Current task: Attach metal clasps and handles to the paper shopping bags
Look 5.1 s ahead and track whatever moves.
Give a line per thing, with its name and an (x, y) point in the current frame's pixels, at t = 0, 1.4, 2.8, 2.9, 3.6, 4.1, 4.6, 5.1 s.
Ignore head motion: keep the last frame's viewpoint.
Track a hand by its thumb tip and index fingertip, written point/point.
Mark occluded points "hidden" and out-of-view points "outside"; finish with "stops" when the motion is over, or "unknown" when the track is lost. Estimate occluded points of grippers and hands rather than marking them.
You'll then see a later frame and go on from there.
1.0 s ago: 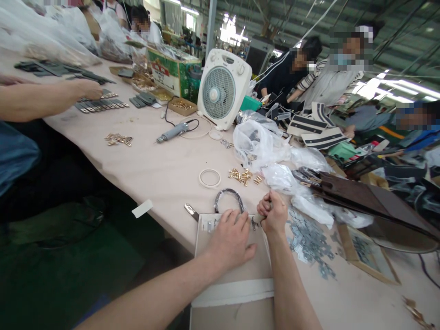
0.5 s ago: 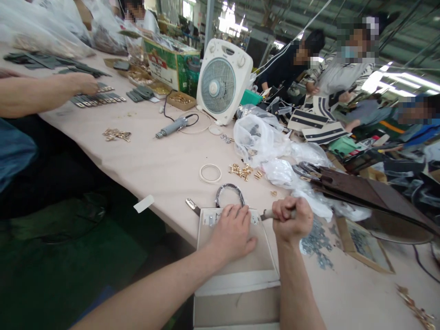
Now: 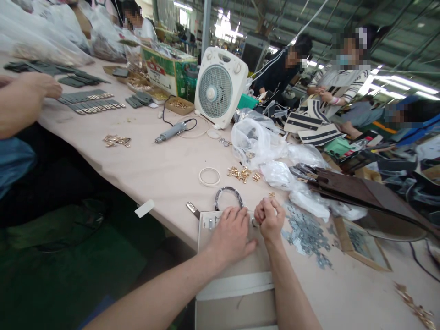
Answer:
hand tool with gray wrapped grip: (265, 214) (253, 227) (243, 217) (243, 212) (243, 203) (250, 216) (241, 215) (241, 227)
left hand: (259, 241)/(252, 217) (233, 226)/(237, 221) (235, 224)/(235, 218) (235, 224)/(236, 218) (234, 227)/(233, 222) (237, 233)/(232, 221) stops
right hand: (268, 198)/(267, 213) (263, 214)/(257, 227) (248, 205)/(242, 216) (246, 196)/(240, 209) (245, 183)/(243, 194) (257, 199)/(254, 213) (247, 198)/(247, 214) (246, 212)/(246, 227)

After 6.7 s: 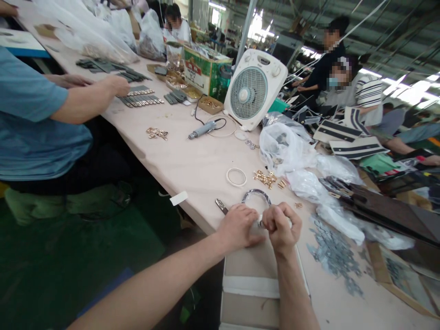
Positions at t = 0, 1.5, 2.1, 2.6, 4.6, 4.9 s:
beige bag panel with handle and clasps: (260, 275) (258, 274) (259, 273) (260, 273) (277, 322) (277, 322)
hand tool with gray wrapped grip: (276, 223) (247, 231) (249, 215) (241, 213) hidden hidden
left hand: (265, 238)/(260, 222) (240, 238)/(242, 219) (242, 242)/(242, 210) (239, 238)/(242, 212) (180, 212)/(178, 204) (177, 194)/(174, 201)
right hand: (277, 210)/(276, 225) (256, 219)/(247, 231) (262, 197)/(253, 208) (245, 195)/(239, 209) unknown

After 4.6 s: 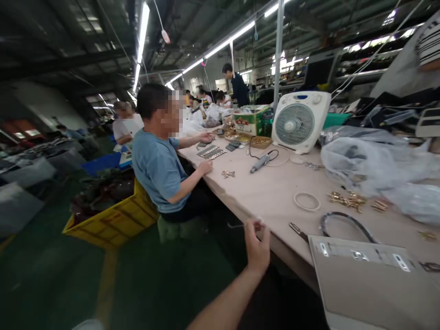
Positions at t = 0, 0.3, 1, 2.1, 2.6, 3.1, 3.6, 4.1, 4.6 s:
beige bag panel with handle and clasps: (375, 298) (375, 298) (375, 298) (375, 298) (375, 298) (375, 298) (375, 298) (375, 298) (402, 297)
short piece of white tape: (258, 226) (257, 222) outside outside outside (439, 321) (439, 320) (421, 306) (409, 294)
left hand: (266, 229)/(262, 223) (258, 216)/(257, 222) outside/(436, 321) outside outside (439, 315)/outside outside (424, 308)/(428, 316) (421, 316)/(428, 320)

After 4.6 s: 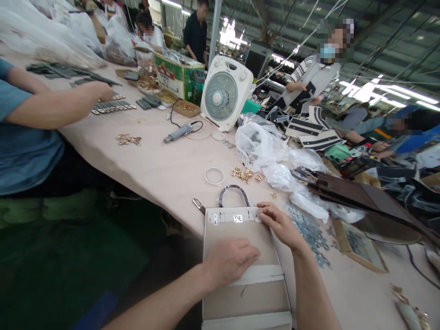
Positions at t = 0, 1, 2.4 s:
beige bag panel with handle and clasps: (244, 270) (243, 274) (234, 276)
short piece of white tape: (253, 247) (246, 235) (236, 220)
left hand: (255, 259)/(258, 258) (242, 236)/(247, 219) (232, 241)/(238, 221)
right hand: (261, 214)/(261, 220) (255, 217)/(254, 206) (237, 215)/(237, 216)

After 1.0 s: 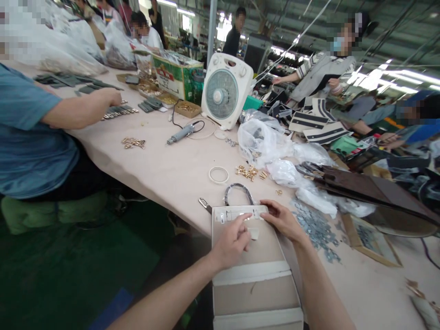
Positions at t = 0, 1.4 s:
beige bag panel with handle and clasps: (252, 270) (241, 275)
short piece of white tape: (254, 233) (242, 218)
left hand: (250, 234)/(253, 217) (240, 239)/(244, 219)
right hand: (261, 215)/(260, 204) (244, 213)/(244, 214)

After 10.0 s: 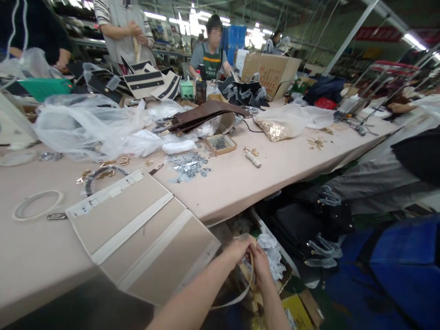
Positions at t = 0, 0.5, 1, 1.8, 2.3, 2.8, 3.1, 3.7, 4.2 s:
long tan tape strip: (250, 275) (246, 278) (245, 270) (217, 266) (126, 286) outside outside outside outside
right hand: (248, 244)/(248, 249) (247, 242)/(244, 244) (253, 244)/(251, 242) (261, 219)/(262, 215) (178, 213)/(183, 206) outside/(29, 266) outside outside outside

